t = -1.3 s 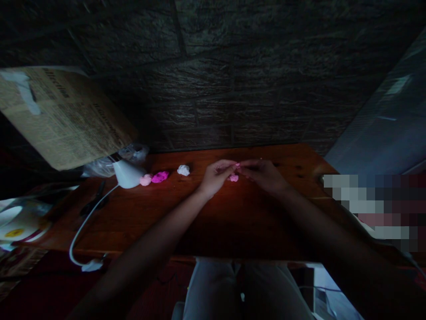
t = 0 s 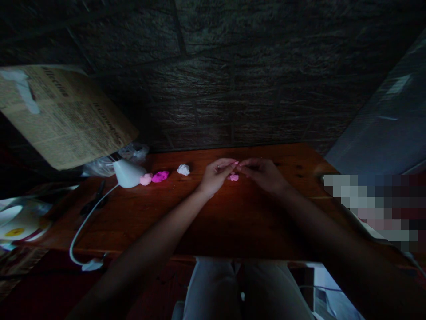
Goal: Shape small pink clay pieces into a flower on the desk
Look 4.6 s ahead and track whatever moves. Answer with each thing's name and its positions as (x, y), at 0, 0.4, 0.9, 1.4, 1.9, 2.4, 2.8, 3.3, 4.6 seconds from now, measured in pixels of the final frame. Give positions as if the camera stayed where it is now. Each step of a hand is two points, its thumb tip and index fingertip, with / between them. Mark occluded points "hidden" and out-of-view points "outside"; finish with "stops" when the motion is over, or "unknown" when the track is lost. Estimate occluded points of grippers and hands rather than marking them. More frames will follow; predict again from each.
right hand: (237, 167)/(236, 170) (238, 164)/(237, 170) (238, 163)/(237, 166) (239, 165)/(237, 163) (239, 164)/(236, 166) (242, 161)/(238, 163) (241, 163)/(239, 161) (242, 160)/(241, 163) (238, 164)/(236, 169)

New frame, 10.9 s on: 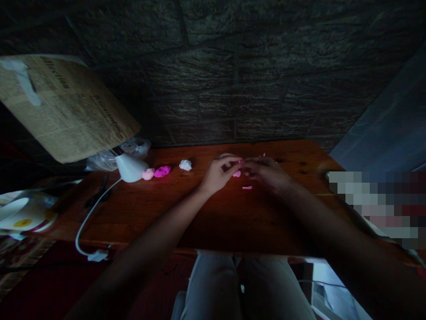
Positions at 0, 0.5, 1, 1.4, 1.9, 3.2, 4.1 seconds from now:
small pink clay piece: (240, 163) (240, 163) (241, 163) (239, 163) (237, 162) (232, 157) (231, 156)
smartphone: (371, 205) (371, 205) (371, 205) (371, 205) (371, 205) (358, 191) (373, 203)
left hand: (241, 165)/(243, 161) (240, 166)/(243, 161) (242, 166)/(244, 160) (240, 165)/(241, 161) (239, 163)/(240, 162) (235, 156)/(232, 159) (233, 158)/(232, 155)
right hand: (238, 163)/(237, 168) (236, 165)/(237, 167) (237, 162)/(238, 167) (237, 162)/(238, 168) (238, 163)/(238, 168) (337, 200)/(334, 198) (390, 223)/(390, 211)

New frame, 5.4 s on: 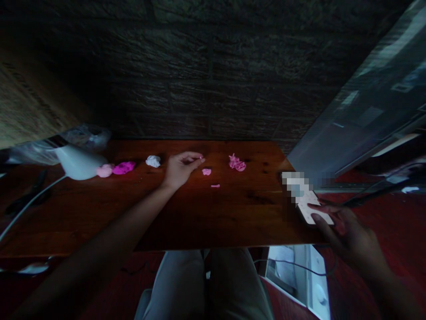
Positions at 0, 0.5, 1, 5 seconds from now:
right hand: (317, 217)/(319, 210) (299, 206)/(311, 193) (319, 198)/(311, 198) (326, 204)/(325, 194)

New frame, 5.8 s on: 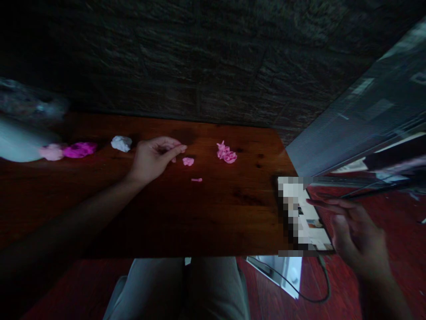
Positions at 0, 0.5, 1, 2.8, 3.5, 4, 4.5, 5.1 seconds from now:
small pink clay piece: (184, 148) (184, 148) (185, 149) (186, 148) (183, 146) (182, 144) (183, 145) (176, 142)
smartphone: (304, 214) (304, 214) (304, 214) (304, 214) (304, 214) (302, 214) (298, 208) (293, 199)
left hand: (184, 148)/(182, 148) (184, 147)/(181, 151) (186, 150)/(181, 152) (187, 150)/(185, 146) (185, 148)/(184, 143) (185, 147)/(185, 142) (184, 148)/(187, 144) (177, 141)/(184, 132)
right hand: (329, 213)/(325, 203) (337, 211)/(330, 202) (346, 211)/(335, 202) (377, 270)/(353, 277) (344, 239)/(328, 236) (302, 247)/(315, 220) unknown

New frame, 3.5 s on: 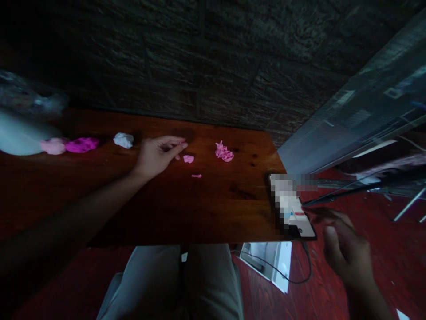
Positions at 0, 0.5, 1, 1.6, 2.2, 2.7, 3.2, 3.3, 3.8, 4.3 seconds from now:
smartphone: (291, 207) (290, 206) (287, 200) (282, 191) stops
left hand: (187, 146)/(186, 141) (187, 145)/(186, 141) (186, 146)/(188, 142) (181, 139)/(186, 131) (187, 142)/(192, 147) (185, 143)/(188, 145) (185, 144)/(186, 147) stops
right hand: (323, 226)/(312, 225) (290, 235)/(301, 210) unknown

